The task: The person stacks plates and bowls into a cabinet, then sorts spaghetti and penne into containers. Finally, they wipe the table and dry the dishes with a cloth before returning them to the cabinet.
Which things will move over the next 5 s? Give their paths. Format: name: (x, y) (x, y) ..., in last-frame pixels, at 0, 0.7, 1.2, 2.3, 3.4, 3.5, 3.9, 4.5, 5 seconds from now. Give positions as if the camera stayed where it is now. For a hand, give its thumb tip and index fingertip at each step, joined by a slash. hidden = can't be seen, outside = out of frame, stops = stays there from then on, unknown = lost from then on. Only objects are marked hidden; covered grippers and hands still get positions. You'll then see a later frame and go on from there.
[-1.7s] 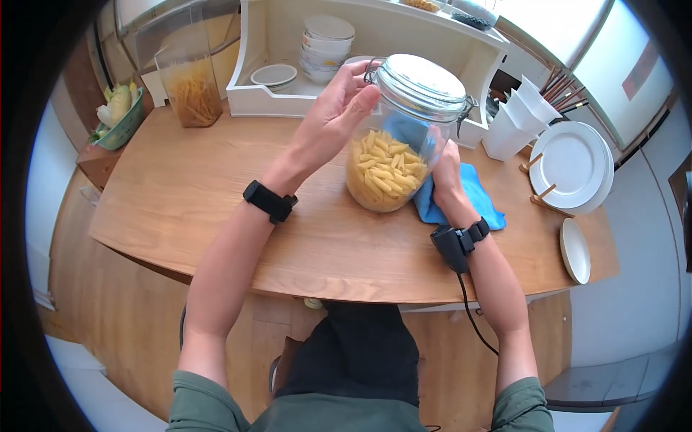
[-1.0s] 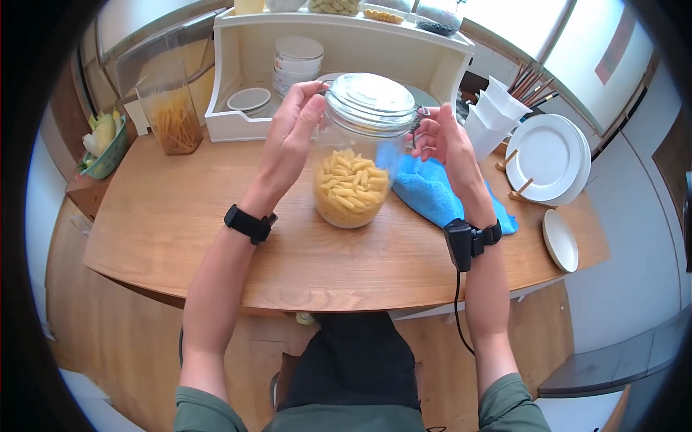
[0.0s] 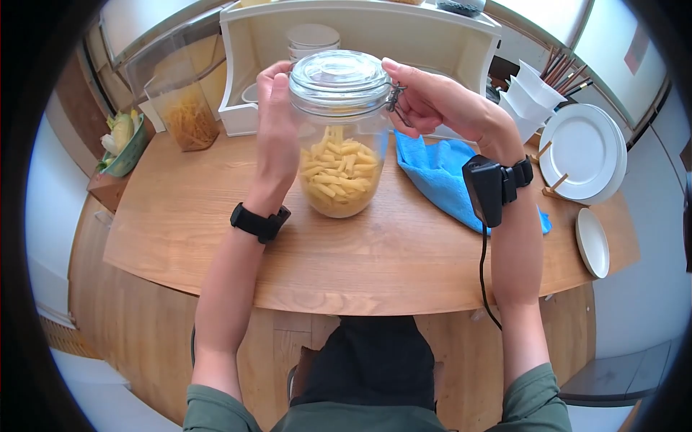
glass clip-top jar of penne: (339, 137) (343, 138) (339, 136) (335, 141) (321, 145) (324, 145) (320, 157) (307, 170) (314, 167)
left hand: (276, 73)/(294, 57) (319, 77)/(324, 60) (317, 76)/(320, 54) (277, 84)/(292, 48) (312, 80)/(290, 40) (306, 74)/(287, 40) (256, 74)/(273, 56) (257, 75)/(276, 67) (261, 77)/(269, 59)
right hand: (384, 61)/(388, 111) (390, 53)/(409, 99) (389, 47)/(401, 78) (372, 39)/(368, 3) (350, 42)/outside (358, 40)/outside (329, 63)/(321, 71) (331, 190)/(331, 158) (333, 127)/(331, 119)

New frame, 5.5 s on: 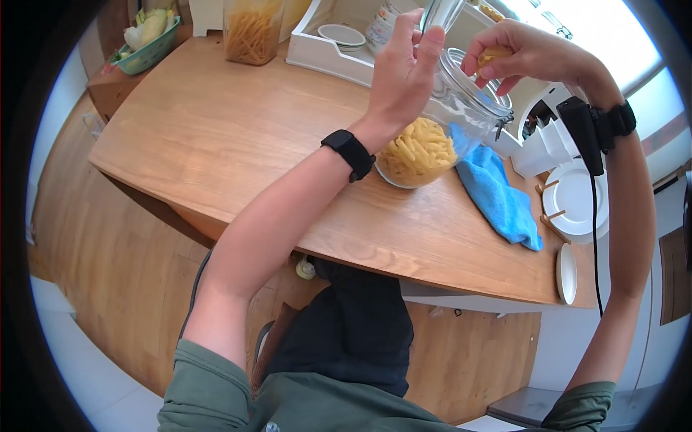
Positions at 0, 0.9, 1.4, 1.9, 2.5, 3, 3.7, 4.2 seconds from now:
glass clip-top jar of penne: (438, 126) (432, 125) (434, 126) (437, 127) (440, 127) (440, 125) (454, 119) (459, 123)
handful of penne pieces: (492, 56) (450, 98) (429, 119) (470, 78) (492, 63) (494, 43) (541, 74) (572, 87)
left hand: (441, 31)/(430, 35) (444, 31)/(426, 15) (445, 32)/(428, 16) (444, 33)/(425, 17) (443, 32)/(430, 23) (444, 33)/(426, 16) (439, 27)/(437, 26) (433, 29)/(433, 16)
right hand: (478, 74)/(467, 70) (433, 132)/(416, 102) (427, 141)/(409, 116) (456, 104)/(459, 92) (461, 55)/(462, 61) (484, 48)/(466, 48) (524, 66)/(526, 62) (556, 82)/(559, 80)

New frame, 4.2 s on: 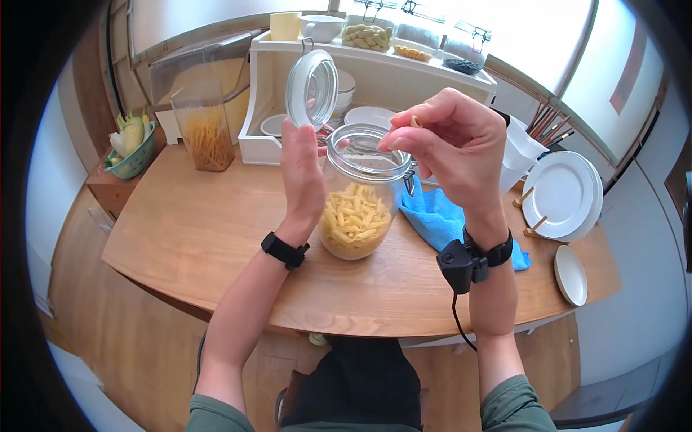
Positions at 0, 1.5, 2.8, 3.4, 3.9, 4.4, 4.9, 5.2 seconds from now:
glass clip-top jar of penne: (361, 194) (364, 198) (383, 202) (384, 203) (376, 205) (373, 190) (368, 190) (363, 192)
left hand: (304, 124)/(313, 104) (308, 129)/(307, 92) (371, 172)/(343, 101) (367, 171)/(340, 106) (369, 169)/(347, 108) (400, 174)/(340, 111) (407, 180)/(330, 114) (406, 181)/(333, 113)
right hand: (390, 131)/(398, 124) (444, 170)/(435, 144) (418, 129)/(405, 105) (406, 105)/(397, 90) (407, 132)/(392, 100) (394, 142)/(389, 114) (394, 125)/(390, 91) (394, 121)/(397, 93)

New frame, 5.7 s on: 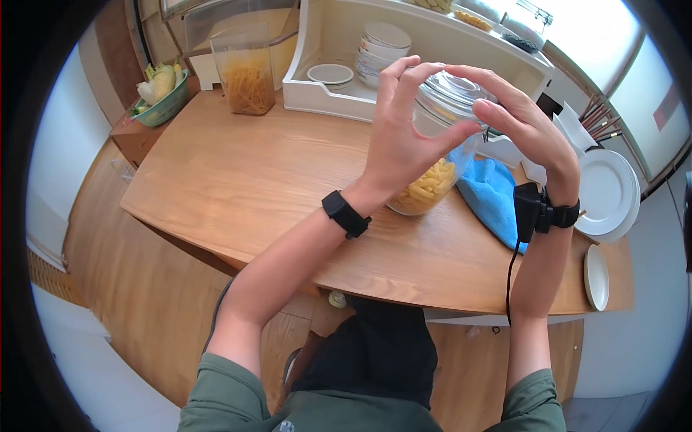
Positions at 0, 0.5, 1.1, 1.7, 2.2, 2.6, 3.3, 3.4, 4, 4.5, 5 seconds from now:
glass clip-top jar of penne: (435, 148) (443, 152) (449, 148) (456, 148) (452, 146) (451, 146) (436, 143) (437, 144) (433, 144) (418, 140) (382, 122)
left hand: (473, 131)/(441, 66) (466, 131)/(474, 90) (471, 133)/(490, 102) (467, 132)/(489, 100) (468, 132)/(489, 100) (470, 132)/(489, 102) (472, 131)/(489, 102) (473, 131)/(488, 102) (474, 133)/(485, 105) (455, 122)/(464, 85) (382, 107)/(365, 70)
right hand: (477, 104)/(457, 73) (496, 88)/(460, 69) (501, 95)/(477, 122) (511, 110)/(498, 97) (503, 112)/(495, 101) (506, 119)/(496, 101) (504, 105)/(497, 94) (504, 108)/(498, 98) (501, 115)/(492, 101) (472, 122)/(452, 109) (494, 207)/(503, 197)

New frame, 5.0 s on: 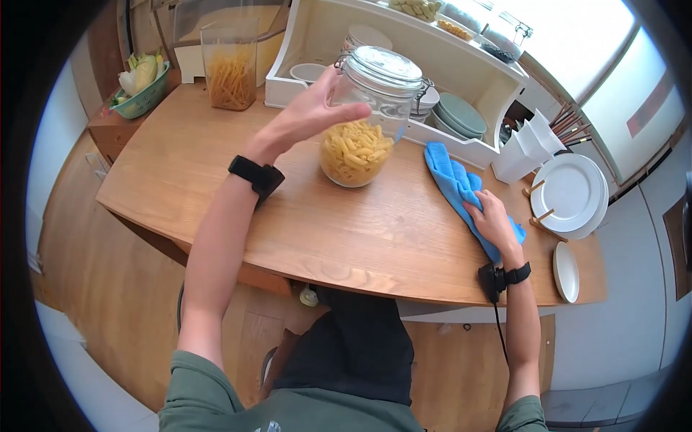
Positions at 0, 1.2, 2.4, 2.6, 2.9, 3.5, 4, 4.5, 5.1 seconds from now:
glass clip-top jar of penne: (365, 121) (356, 124) (350, 128) (361, 127) (349, 121) (329, 110) (273, 102) (210, 99) (179, 91)
blue cloth: (469, 201) (449, 100) (405, 198) (445, 192) (390, 198) (365, 197) (366, 191) (386, 184) (376, 186)
left hand: (370, 106)/(352, 71) (351, 84)/(338, 52) (379, 95)/(374, 70) (388, 93)/(381, 68) (391, 99)/(384, 62) (371, 88)/(368, 50) (300, 73)/(291, 35) (226, 67)/(213, 37) (193, 59)/(179, 36)
right hand: (465, 205)/(474, 195) (408, 100)/(401, 95) (375, 156)/(368, 127) (391, 148)/(406, 108) (371, 161)/(372, 129) (347, 176)/(364, 124) (361, 163)/(364, 141) (389, 147)/(390, 137) (377, 157)/(380, 146)

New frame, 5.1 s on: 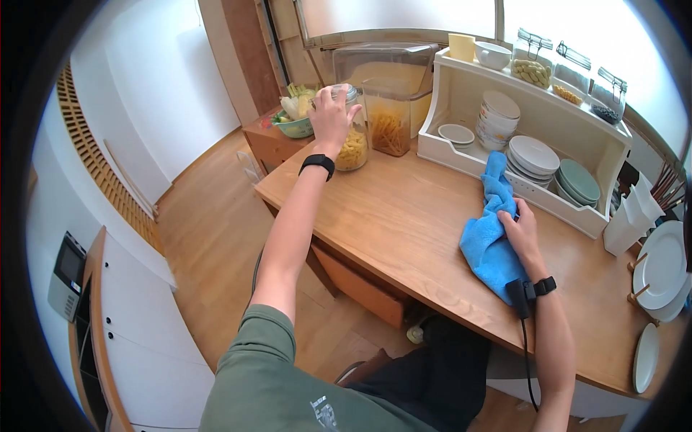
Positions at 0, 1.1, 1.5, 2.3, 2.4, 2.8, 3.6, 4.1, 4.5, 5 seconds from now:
glass clip-top jar of penne: (346, 130) (337, 114) (342, 110) (342, 104) stops
blue cloth: (493, 234) (490, 238) (495, 237) (490, 235) (491, 233) (490, 234) (489, 235) (565, 265) stops
clear plastic spaghetti container: (389, 119) (389, 119) (389, 119) (389, 119) (389, 119) (387, 118) (373, 128) (413, 137) (437, 148) (437, 148)
left hand: (359, 107)/(346, 87) (353, 120)/(316, 115) (357, 117)/(321, 112) (394, 111)/(357, 88) (406, 104)/(372, 77) (398, 103)/(376, 86) (365, 115)/(350, 107) (404, 116)/(389, 111) (406, 112)/(403, 99) (388, 112)/(374, 92)

